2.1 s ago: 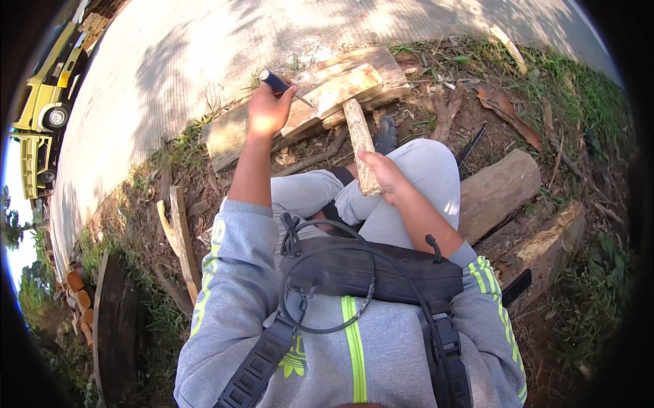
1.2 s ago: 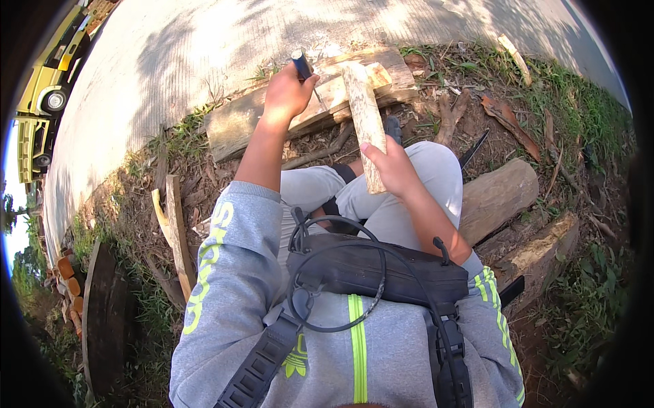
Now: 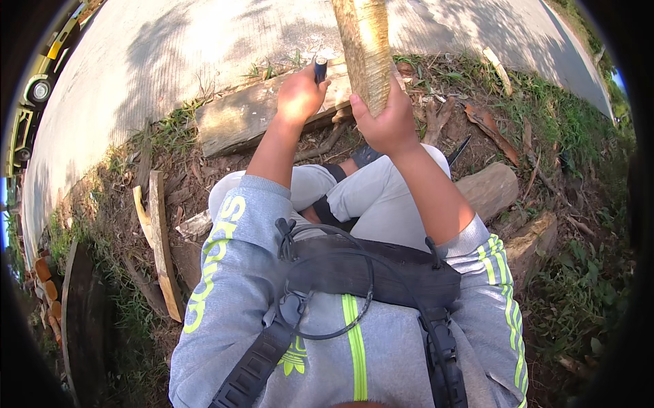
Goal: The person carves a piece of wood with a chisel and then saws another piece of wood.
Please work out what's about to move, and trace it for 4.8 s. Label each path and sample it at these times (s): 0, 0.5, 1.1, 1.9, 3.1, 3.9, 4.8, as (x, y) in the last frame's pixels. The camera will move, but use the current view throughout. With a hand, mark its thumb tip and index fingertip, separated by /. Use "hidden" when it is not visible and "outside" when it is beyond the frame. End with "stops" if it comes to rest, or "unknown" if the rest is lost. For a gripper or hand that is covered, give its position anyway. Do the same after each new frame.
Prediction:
blue-handled chisel: (320, 73) (320, 70) (315, 75) (316, 72) (323, 53) (303, 80) (322, 80)
short pale wooden stick mallet: (366, 49) (367, 47) (345, 69) (370, 79) (356, 130) (358, 133) (354, 69)
left hand: (328, 83)/(317, 74) (326, 84)/(319, 74) (323, 80)/(314, 73) (326, 76)/(316, 70) (336, 57)/(332, 52) (317, 80)/(309, 76) (331, 83)/(324, 75)
right hand: (343, 99)/(358, 81) (350, 103)/(364, 85) (349, 98)/(361, 85) (362, 101)/(366, 101) (349, 145)/(353, 152) (354, 144)/(353, 152) (354, 120)/(369, 103)

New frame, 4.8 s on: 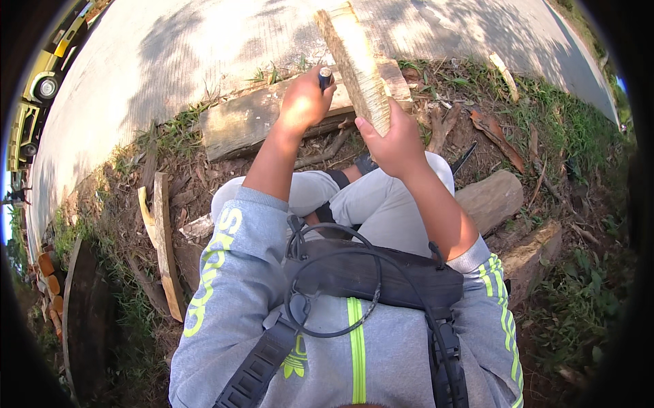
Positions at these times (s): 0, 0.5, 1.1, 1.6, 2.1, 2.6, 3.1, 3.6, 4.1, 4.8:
blue-handled chisel: (325, 82) (325, 82) (320, 83) (340, 74) (312, 73) (248, 130) (250, 128) (252, 131) (256, 128) (250, 128)
short pale wooden stick mallet: (357, 71) (347, 71) (343, 79) (393, 129) (370, 128) (403, 118) (496, 189) (493, 213) stops
left hand: (334, 85)/(327, 77) (332, 90)/(327, 78) (333, 89)/(329, 82) (342, 81)/(330, 76) (318, 75)/(317, 72) (243, 134)/(248, 124) (248, 135)/(249, 122) (253, 137)/(253, 124) (264, 136)/(261, 119) (232, 180)/(218, 164)
right hand: (356, 123)/(372, 105) (352, 124)/(369, 105) (352, 127)/(366, 110) (382, 147)/(380, 147) (365, 148)/(369, 153) (415, 124)/(392, 131) (488, 191)/(491, 204) (474, 228)/(484, 232) (478, 223)/(493, 230) (421, 198)/(424, 196)

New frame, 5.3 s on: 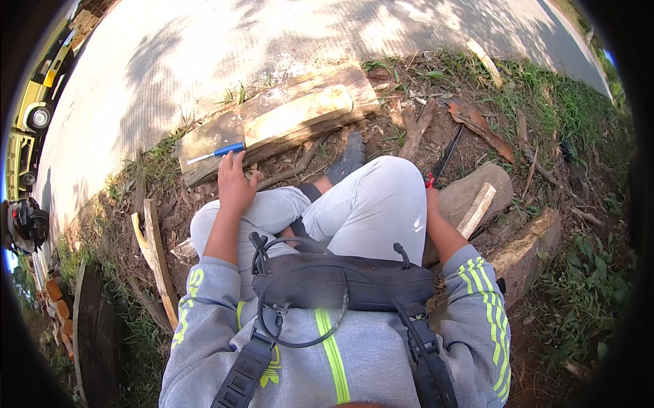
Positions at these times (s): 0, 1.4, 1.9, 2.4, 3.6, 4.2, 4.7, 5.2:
red-handled hand saw: (440, 165) (281, 105) (274, 137) (279, 135) (288, 137) (286, 123) (289, 128) (433, 130)
left hand: (254, 173)/(239, 152) (275, 119)/(267, 113) (277, 118)/(264, 110) stops
right hand: (416, 187)/(419, 194) (333, 126)/(340, 103) (322, 168)/(324, 145) (326, 169)/(327, 146) (327, 173)/(320, 160) (319, 156)/(314, 144) (317, 159)/(311, 148) (431, 144)/(432, 137)

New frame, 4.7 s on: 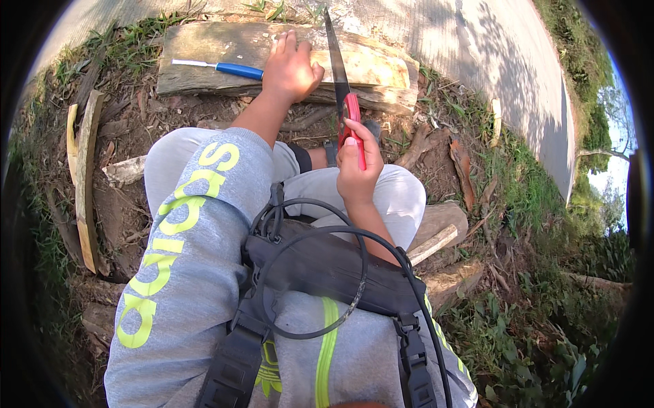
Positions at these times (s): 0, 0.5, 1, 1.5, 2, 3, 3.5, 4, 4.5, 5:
blue-handled chisel: (224, 67) (224, 67) (215, 65) (233, 53) (328, 13) (356, 30) (341, 10) (311, 26) (307, 34) (326, 26)
red-handled hand saw: (344, 94) (450, 169) (439, 178) stops
left hand: (316, 63)/(306, 42) (313, 63)/(305, 41) (252, 63)/(257, 42) (235, 59)/(239, 42) outside (347, 18)/outside (346, 14)/(341, 4) (319, 11)/(305, 19) (309, 23)/(305, 23) (334, 24)/(322, 27)
right hand: (348, 141)/(347, 125) (438, 177)/(441, 170) (388, 199)/(386, 190) (416, 236)/(432, 233) (396, 249)/(411, 251) (397, 251)/(411, 252) (426, 248)/(419, 244) (421, 249)/(415, 244) stops

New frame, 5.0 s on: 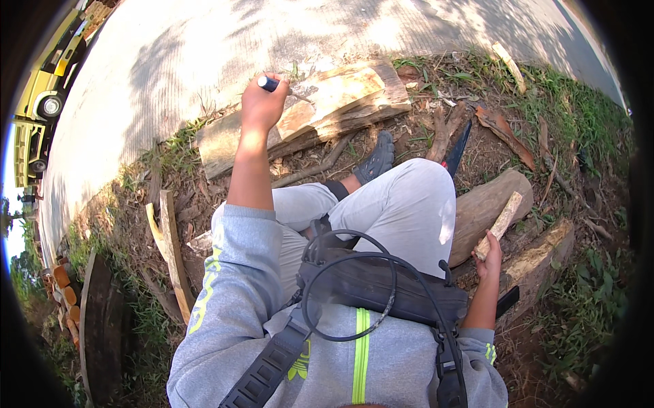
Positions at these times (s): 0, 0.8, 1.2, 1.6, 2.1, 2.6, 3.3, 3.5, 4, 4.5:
blue-handled chisel: (278, 88) (283, 78) (283, 79) (281, 80) (281, 81) (289, 78) (288, 87) (287, 84) (285, 81) (290, 83)
short pale wooden stick mallet: (498, 224) (446, 130) (448, 136) (450, 137) (420, 127) (390, 118) (383, 122) (397, 136) outside (285, 88)
left hand: (287, 80)/(283, 87) (294, 73)/(290, 77) (292, 75)/(288, 80) (290, 77)/(288, 83) (291, 80)/(289, 83) (297, 77)/(297, 83) (299, 87)/(298, 88) (297, 85)/(297, 87) (295, 80)/(293, 86) (307, 79)/(305, 72)
right hand: (490, 232)/(486, 230) (437, 178)/(442, 162) (437, 183)/(440, 168) (440, 185)/(443, 171) (418, 181)/(424, 165) (396, 172)/(406, 153) (385, 170)/(393, 155) (398, 171)/(398, 164) (365, 92)/(377, 58) (320, 126)/(331, 92)

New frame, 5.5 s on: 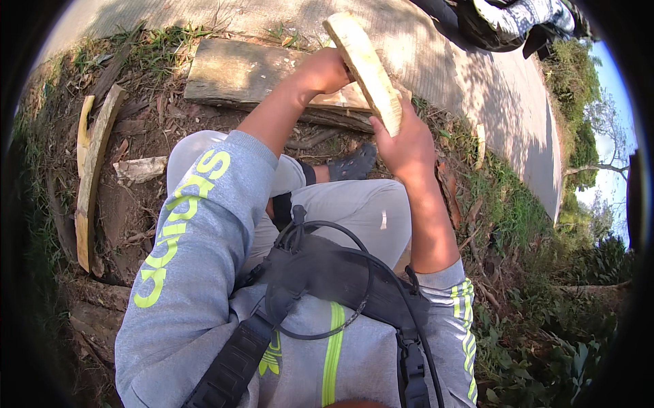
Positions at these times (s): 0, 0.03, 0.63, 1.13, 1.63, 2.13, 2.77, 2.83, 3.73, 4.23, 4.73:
short pale wooden stick mallet: (368, 76) (377, 74) (435, 77) (363, 81) (388, 67) (436, 81) (399, 90) (430, 106) (452, 139) (390, 99) (403, 92)
left hand: (365, 76)/(353, 73) (364, 75)/(353, 73) (365, 74)/(353, 75) (361, 75)/(360, 71) (368, 74)/(354, 73) (365, 79)/(348, 79) (359, 83)/(349, 71) (354, 88)/(343, 68) (319, 105)/(319, 81) (318, 106)/(320, 81) (316, 101)/(316, 77)
right hand: (384, 120)/(405, 104) (380, 119)/(400, 104) (395, 125)/(421, 107) (375, 120)/(396, 103) (383, 119)/(405, 107) (387, 128)/(406, 114) (379, 134)/(399, 117) (384, 142)/(402, 125) (396, 150)/(412, 139) (385, 144)/(402, 133) (385, 136)/(411, 122)

